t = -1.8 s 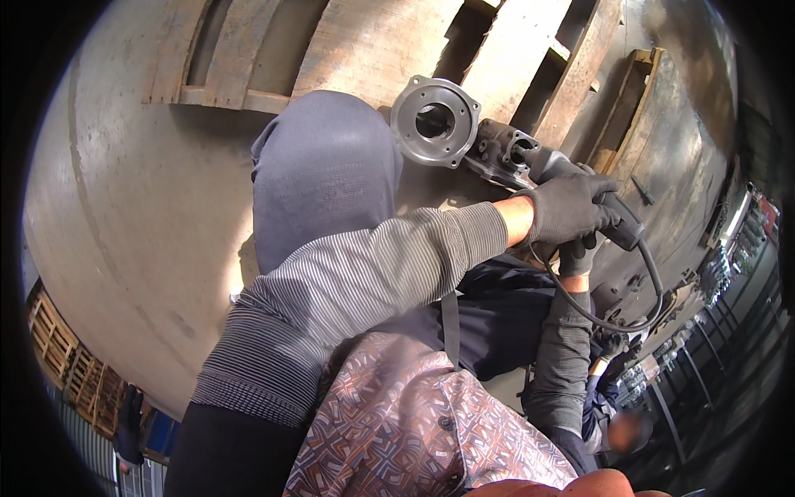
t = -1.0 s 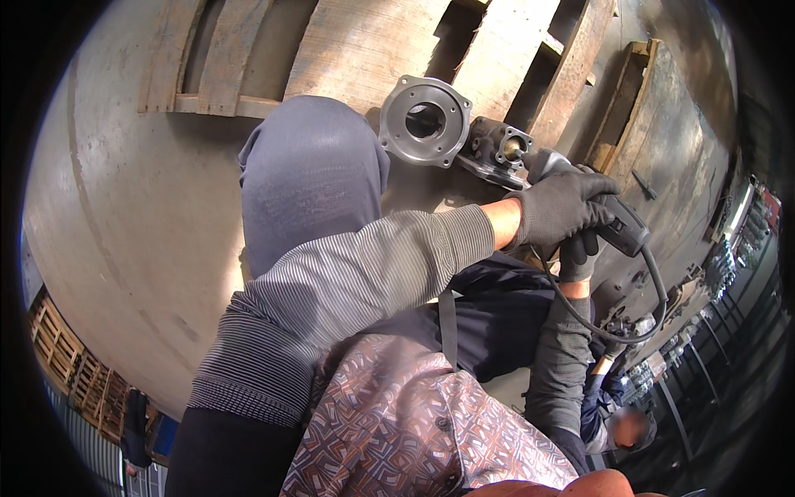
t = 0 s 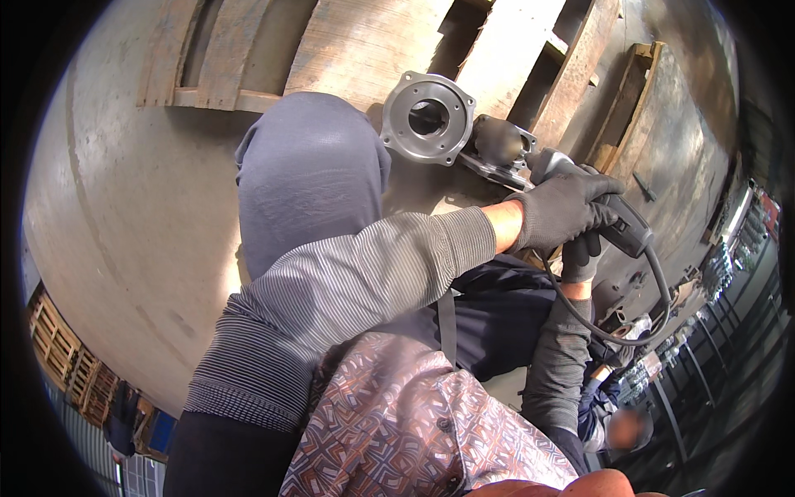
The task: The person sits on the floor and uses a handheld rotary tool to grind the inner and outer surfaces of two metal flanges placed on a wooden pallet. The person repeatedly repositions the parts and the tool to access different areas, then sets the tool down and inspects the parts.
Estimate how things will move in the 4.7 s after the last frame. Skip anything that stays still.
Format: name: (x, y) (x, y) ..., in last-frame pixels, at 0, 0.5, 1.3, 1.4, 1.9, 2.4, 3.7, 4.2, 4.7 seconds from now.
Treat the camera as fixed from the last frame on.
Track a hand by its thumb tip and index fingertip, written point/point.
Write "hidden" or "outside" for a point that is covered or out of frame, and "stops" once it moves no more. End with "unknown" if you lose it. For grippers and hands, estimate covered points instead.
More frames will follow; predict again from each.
gray corded rotary tool with wire brush: (590, 199) (592, 199) (593, 202) (595, 203) (591, 200) (579, 196) (602, 206) (618, 229) (626, 256)
left hand: (617, 220)/(617, 198) (620, 221)/(620, 199) (622, 226)/(624, 199) (624, 227)/(625, 200) (618, 224)/(621, 197) (601, 215)/(606, 185) (633, 242)/(638, 204) (617, 252)/(622, 212) (618, 278)/(628, 229)
right hand: (573, 217)/(594, 197) (576, 219)/(594, 196) (596, 220)/(596, 197) (598, 217)/(596, 193) (563, 220)/(586, 197) (574, 205)/(582, 180) (596, 228)/(602, 208) (607, 230)/(630, 207) (611, 251)/(648, 235)

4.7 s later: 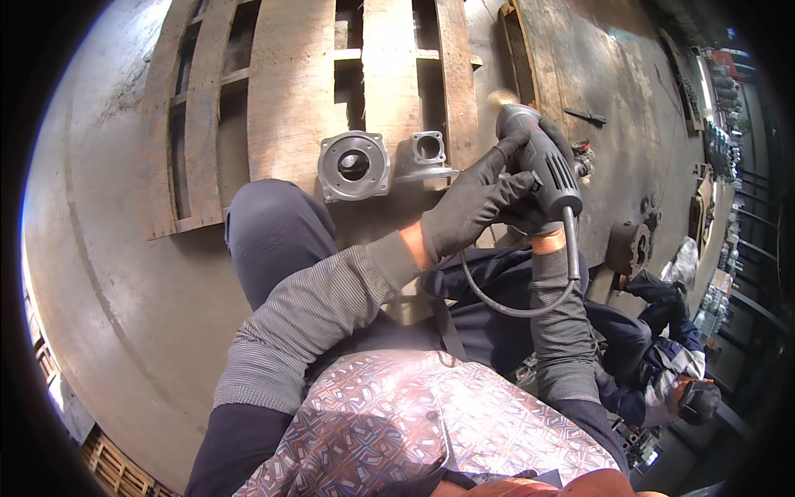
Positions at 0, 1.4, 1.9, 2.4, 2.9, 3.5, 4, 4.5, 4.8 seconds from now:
gray corded rotary tool with wire brush: (539, 157) (395, 46) (413, 41) (434, 81) (466, 144) (542, 206) (564, 307) (487, 317) (479, 279)
metal elbow flange with square port: (424, 159) (410, 168) (511, 100) (580, 71) stops
left hand: (525, 171)/(526, 136) (394, 51)/(394, 60) (414, 54)/(405, 68) (443, 108)/(421, 99) (466, 183)/(443, 143) (496, 252)/(486, 210) (423, 190)/(422, 169) (380, 203)/(382, 167) (364, 225)/(366, 183)
right hand: (527, 164)/(553, 129) (400, 152)/(417, 149) (518, 88)/(525, 93) (528, 111)/(531, 105) (504, 179)/(496, 177) (532, 217)/(530, 206) (545, 310)/(551, 308) (472, 319)/(475, 317) (462, 284)/(472, 284)

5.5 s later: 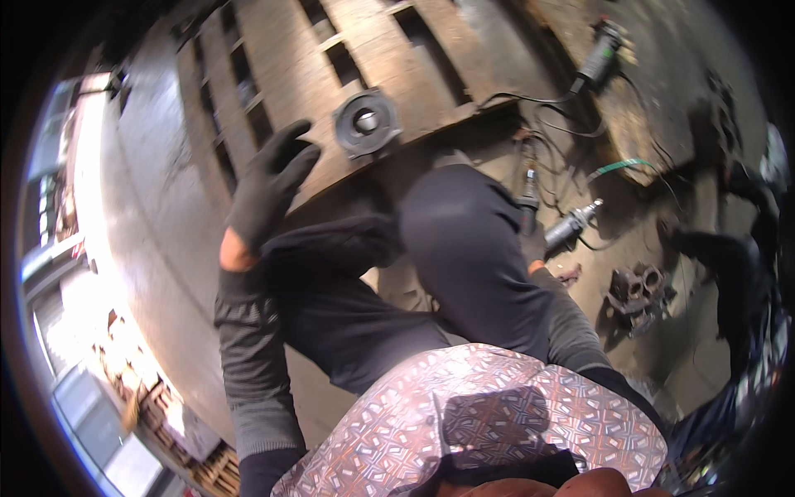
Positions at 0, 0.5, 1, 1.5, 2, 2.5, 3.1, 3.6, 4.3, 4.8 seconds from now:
gray corded rotary tool with wire brush: (529, 203) hidden hidden hidden (536, 201) (527, 217) (590, 96) outside (388, 37) (396, 73)
left hand: (312, 150)/(309, 126) (342, 148)/(339, 130) (397, 156)/(386, 123) (346, 132)/(331, 113) (333, 137)/(322, 124) (298, 130)/(299, 117) (392, 115)/(392, 77) (445, 22)/(447, 11) (398, 135)/(403, 111) (411, 104)/(439, 110)
right hand: (514, 230)/(532, 220) (523, 234)/(532, 227) (535, 223)/(541, 214) (546, 184)/(547, 176) (550, 207)/(556, 203) (515, 230)/(538, 229) (574, 112)/(577, 102) outside (368, 50)/(380, 53) (394, 62)/(401, 75)

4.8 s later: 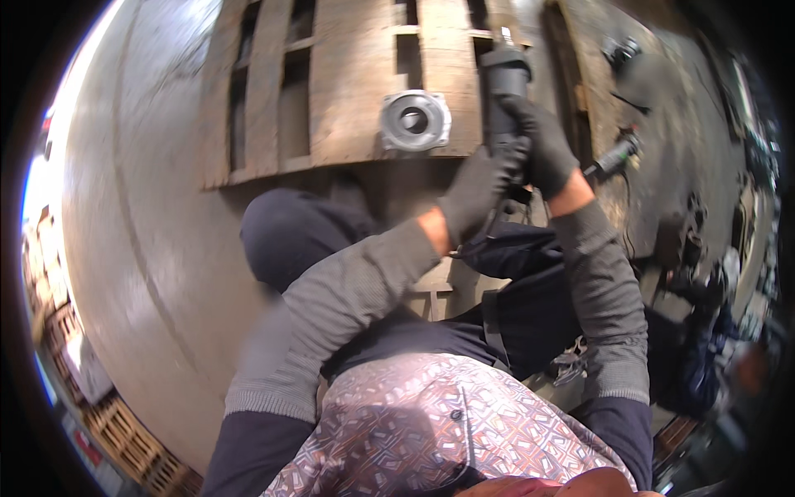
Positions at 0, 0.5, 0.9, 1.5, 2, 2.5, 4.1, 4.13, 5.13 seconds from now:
gray corded rotary tool with wire brush: (506, 106) (484, 110) (463, 101) (446, 91) (430, 89) (431, 86) (435, 76) (435, 76) (424, 83)
left hand: (516, 141)/(525, 155) (499, 111)/(527, 155) (502, 90)/(542, 137) (491, 60)/(516, 87) (471, 38)/(500, 79) (474, 32)/(501, 75) (495, 39)/(513, 63) (494, 38)/(511, 61) (493, 44)/(511, 65)
right hand: (507, 95)/(496, 105) (494, 118)/(494, 69) (518, 87)/(483, 78) (445, 120)/(450, 85) (432, 115)/(438, 84) (438, 123)/(441, 86) (436, 106)/(443, 77) (437, 106)/(443, 77) (428, 112)/(434, 79)

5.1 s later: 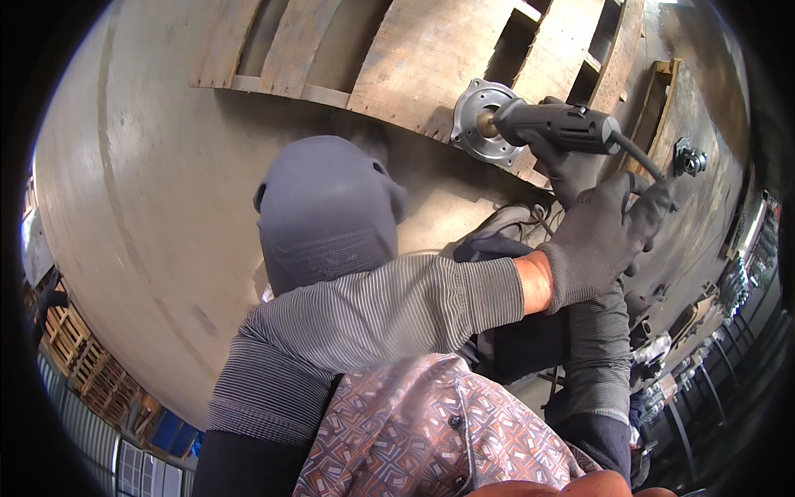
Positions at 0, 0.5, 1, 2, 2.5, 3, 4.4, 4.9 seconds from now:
left hand: (664, 205)/(649, 206) (663, 207)/(645, 215) (659, 214)/(648, 207) (656, 204)/(646, 197) (656, 221)/(647, 200) (656, 216)/(651, 199) (667, 206)/(655, 204) (656, 225)/(658, 208)
right hand: (524, 140)/(547, 105) (520, 144)/(547, 105) (523, 146)/(550, 106) (535, 137)/(554, 105) (535, 133)/(556, 106) (523, 126)/(547, 95) (510, 134)/(530, 103) (522, 132)/(538, 101)

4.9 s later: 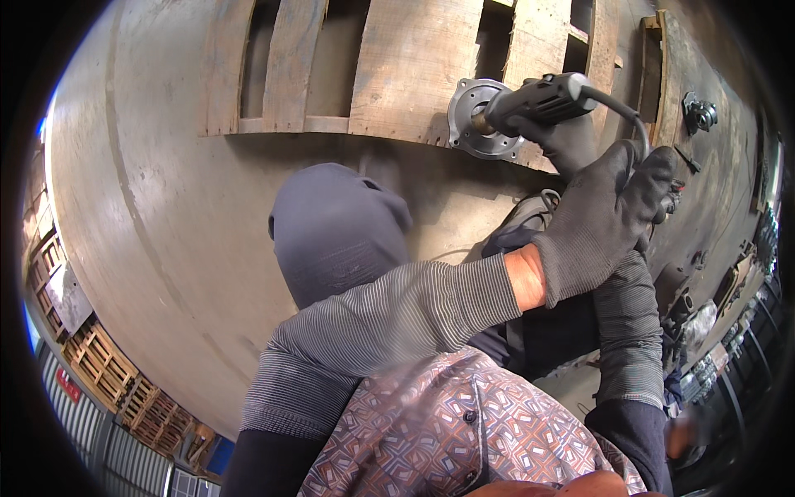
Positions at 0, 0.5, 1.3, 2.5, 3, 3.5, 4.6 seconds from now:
gray corded rotary tool with wire brush: (534, 103) (543, 103) (521, 107) (643, 125) (659, 219) (662, 202) (625, 232)
left hand: (659, 195)/(660, 175) (656, 200)/(658, 178) (651, 209)/(653, 167) (667, 218)/(668, 207) (659, 222)/(653, 255) (649, 244)/(642, 206) (582, 205)/(577, 181)
right hand: (516, 124)/(526, 88) (520, 118)/(534, 88) (504, 129)/(519, 97) (608, 136)/(629, 92) (654, 209)/(681, 187) (676, 201)/(654, 176) (616, 230)/(617, 227)

